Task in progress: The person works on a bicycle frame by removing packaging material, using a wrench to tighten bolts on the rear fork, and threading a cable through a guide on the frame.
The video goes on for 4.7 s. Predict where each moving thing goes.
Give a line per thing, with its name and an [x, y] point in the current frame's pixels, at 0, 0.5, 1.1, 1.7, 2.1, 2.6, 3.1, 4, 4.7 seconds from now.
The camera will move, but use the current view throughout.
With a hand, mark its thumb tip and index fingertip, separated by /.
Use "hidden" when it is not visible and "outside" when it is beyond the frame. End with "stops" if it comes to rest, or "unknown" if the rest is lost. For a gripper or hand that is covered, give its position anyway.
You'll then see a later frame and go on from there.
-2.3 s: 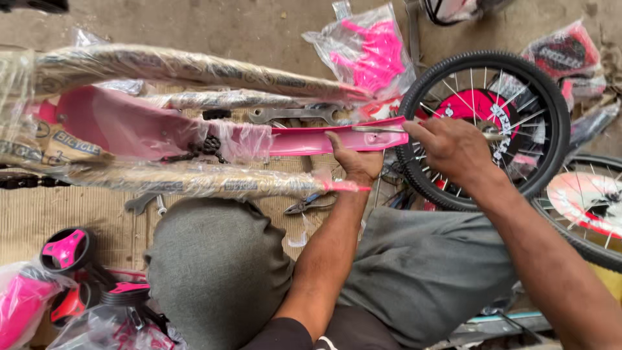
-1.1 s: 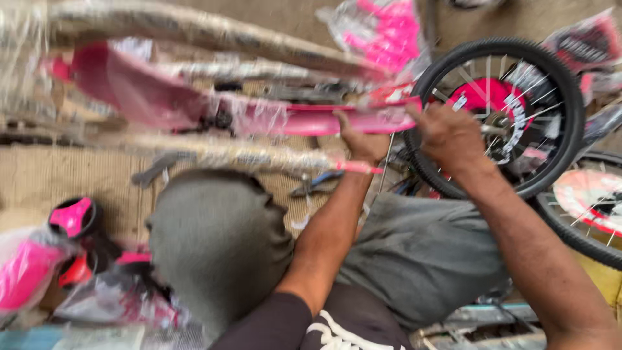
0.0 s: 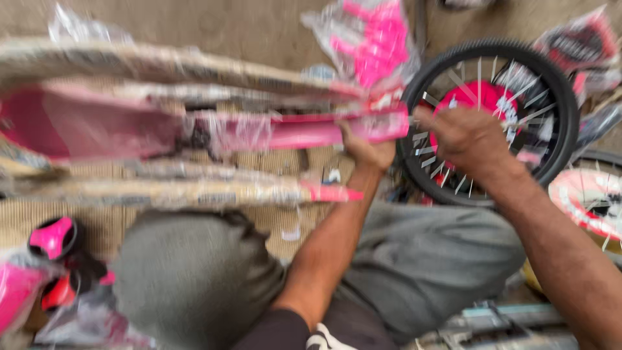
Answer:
large open-ended steel wrench: [442, 122] [436, 121] [435, 121] [423, 120] [436, 118] [443, 109] [515, 70] [429, 145] [409, 143]
wrapped bicycle frame with pink chain guard: [183, 131] [185, 130] [188, 136] [190, 131] [191, 137] [190, 136] [180, 114] [180, 114] [196, 120]
hammer with wooden handle: [303, 160] [303, 160] [303, 160] [303, 160] [303, 160] [303, 160] [325, 169] [368, 185] [391, 189]
left hand: [332, 116]/[366, 93] [327, 118]/[357, 95] [332, 120]/[357, 99] [328, 118]/[359, 95] [329, 118]/[353, 96] [343, 118]/[360, 106] [297, 120]/[293, 123] [365, 185]/[375, 188] [362, 130]/[381, 133]
right hand: [439, 136]/[416, 117] [441, 131]/[418, 117] [434, 122]/[413, 110] [431, 127]/[408, 117] [430, 118]/[412, 108] [436, 104]/[427, 89] [503, 80]/[509, 55] [420, 132]/[414, 140] [397, 141]/[397, 145]

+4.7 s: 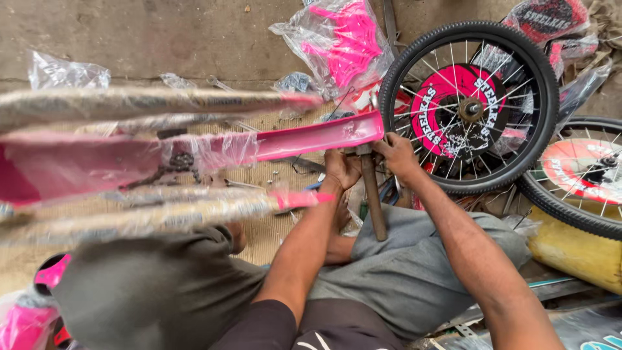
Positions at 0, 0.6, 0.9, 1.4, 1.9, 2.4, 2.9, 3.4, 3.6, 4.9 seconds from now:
large open-ended steel wrench: [387, 141] [431, 112] [417, 131] [420, 136] [415, 136] [401, 137] [408, 137] [399, 138] [409, 142] [387, 140]
wrapped bicycle frame with pink chain guard: [170, 154] [193, 162] [194, 164] [196, 164] [195, 170] [194, 174] [198, 173] [198, 175] [195, 178] [199, 174]
hammer with wooden handle: [371, 190] [377, 180] [382, 182] [379, 183] [381, 184] [373, 185] [376, 189] [373, 189] [378, 192] [373, 185]
left hand: [339, 136]/[358, 135] [354, 138]/[361, 135] [352, 139]/[363, 135] [352, 134]/[371, 130] [359, 136]/[372, 132] [345, 143]/[360, 138] [350, 145]/[365, 143] [352, 142]/[366, 139] [350, 145]/[361, 140] [347, 143]/[355, 143]
right hand: [374, 141]/[375, 144] [427, 121]/[429, 111] [412, 137]/[399, 122] [414, 147]/[392, 131] [411, 148]/[388, 137] [402, 145]/[378, 133] [410, 142]/[388, 131] [398, 142]/[379, 131] [405, 150]/[386, 138] [391, 147]/[366, 136]

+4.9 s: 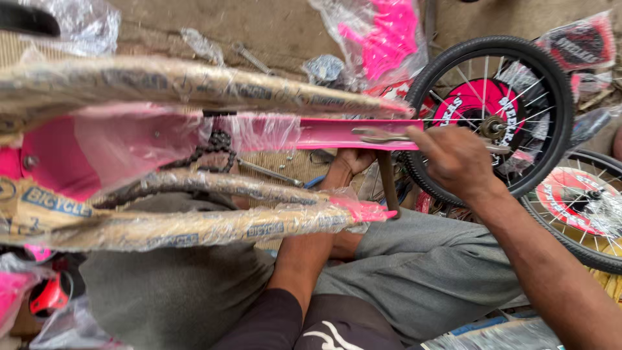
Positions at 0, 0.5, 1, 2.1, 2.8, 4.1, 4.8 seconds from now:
large open-ended steel wrench: [430, 141] [443, 141] [441, 145] [454, 140] [471, 141] [460, 143] [463, 142]
left hand: [362, 125]/[371, 125] [364, 126]/[371, 123] [361, 123]/[372, 123] [360, 121]/[380, 124] [369, 119]/[392, 121] [377, 125]/[395, 125] [379, 121]/[404, 127]
right hand: [431, 148]/[407, 131] [434, 150]/[415, 130] [431, 147]/[415, 130] [449, 145]/[427, 127] [461, 143]/[448, 127] [447, 146]/[430, 132] [456, 147]/[437, 128]

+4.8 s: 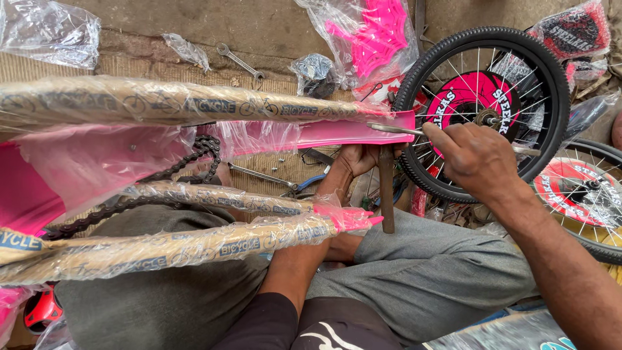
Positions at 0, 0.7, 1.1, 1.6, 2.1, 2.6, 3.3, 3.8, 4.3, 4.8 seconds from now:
large open-ended steel wrench: [452, 139] [448, 142] [457, 140] [468, 137] [468, 138] [460, 140] [467, 135] [467, 141] [450, 147] [447, 137]
wrapped bicycle frame with pink chain guard: [191, 146] [193, 148] [196, 144] [203, 142] [202, 147] [204, 147] [201, 155] stops
hammer with wooden handle: [386, 185] [392, 184] [393, 182] [387, 171] [383, 175] [384, 176] [386, 177] [383, 176] [385, 179] [385, 173]
left hand: [368, 120]/[395, 124] [366, 123]/[384, 120] [365, 120]/[389, 116] [359, 113]/[370, 109] [365, 116]/[380, 111] [386, 137]/[384, 120] [360, 118]/[377, 115] [356, 107]/[380, 111] [360, 117]/[377, 114] [367, 115]/[388, 112]
right hand: [446, 144]/[426, 126] [439, 150]/[418, 127] [447, 149]/[426, 130] [456, 138]/[441, 122] [457, 138]/[439, 121] [456, 144]/[435, 127] [458, 133]/[456, 119] [451, 135]/[447, 124] [437, 147]/[418, 130] [446, 136]/[425, 120]

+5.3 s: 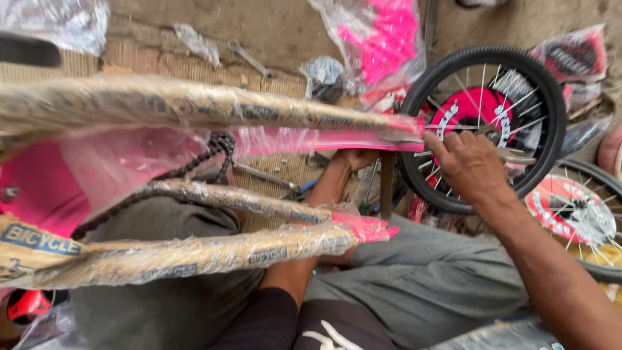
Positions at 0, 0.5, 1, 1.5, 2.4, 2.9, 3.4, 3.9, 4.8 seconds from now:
large open-ended steel wrench: [455, 149] [460, 146] [453, 142] [458, 133] [463, 130] [464, 133] [465, 138] [481, 124] [455, 128]
wrapped bicycle frame with pink chain guard: [204, 148] [207, 148] [206, 146] [209, 149] [208, 147] [209, 145] [211, 156] [213, 135] [207, 150]
hammer with wooden handle: [387, 180] [385, 182] [392, 178] [394, 178] [391, 176] [391, 174] [385, 180] [391, 166] [384, 174]
left hand: [368, 119]/[386, 119] [368, 121]/[385, 119] [365, 116]/[387, 117] [370, 118]/[392, 115] [369, 115]/[393, 114] [367, 114]/[389, 111] [367, 107]/[391, 104] [369, 109]/[384, 109] [373, 108]/[394, 105]
right hand: [448, 152]/[428, 131] [456, 145]/[434, 128] [445, 145]/[426, 131] [443, 137]/[426, 120] [447, 137]/[428, 124] [446, 137]/[425, 122] [453, 141]/[434, 125] [466, 135]/[441, 116] [446, 137]/[428, 121]

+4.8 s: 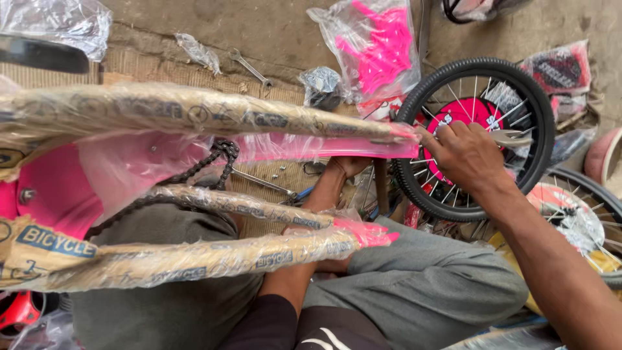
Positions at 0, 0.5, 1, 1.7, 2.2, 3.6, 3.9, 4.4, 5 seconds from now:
large open-ended steel wrench: [452, 139] [462, 145] [458, 144] [458, 157] [479, 157] [462, 153] [457, 153] [442, 154] [382, 187]
wrapped bicycle frame with pink chain guard: [208, 153] [213, 146] [214, 148] [217, 145] [220, 142] [222, 134] [218, 138] [184, 111] [148, 78]
hammer with wooden handle: [381, 183] [387, 181] [385, 181] [388, 182] [381, 184] [384, 175] [381, 175] [313, 187] [301, 201]
left hand: [372, 119]/[392, 117] [367, 124]/[389, 122] [368, 124]/[385, 121] [372, 125]/[388, 124] [377, 130]/[390, 129] [373, 124]/[393, 124] [372, 123]/[392, 124] [316, 142]/[310, 143] [365, 152]/[354, 142]
right hand: [443, 147]/[426, 132] [455, 148]/[434, 130] [456, 152]/[434, 136] [452, 162]/[430, 143] [460, 154]/[446, 141] [451, 162]/[435, 143] [447, 155]/[431, 138] [434, 156]/[435, 149] [421, 151]/[437, 141]

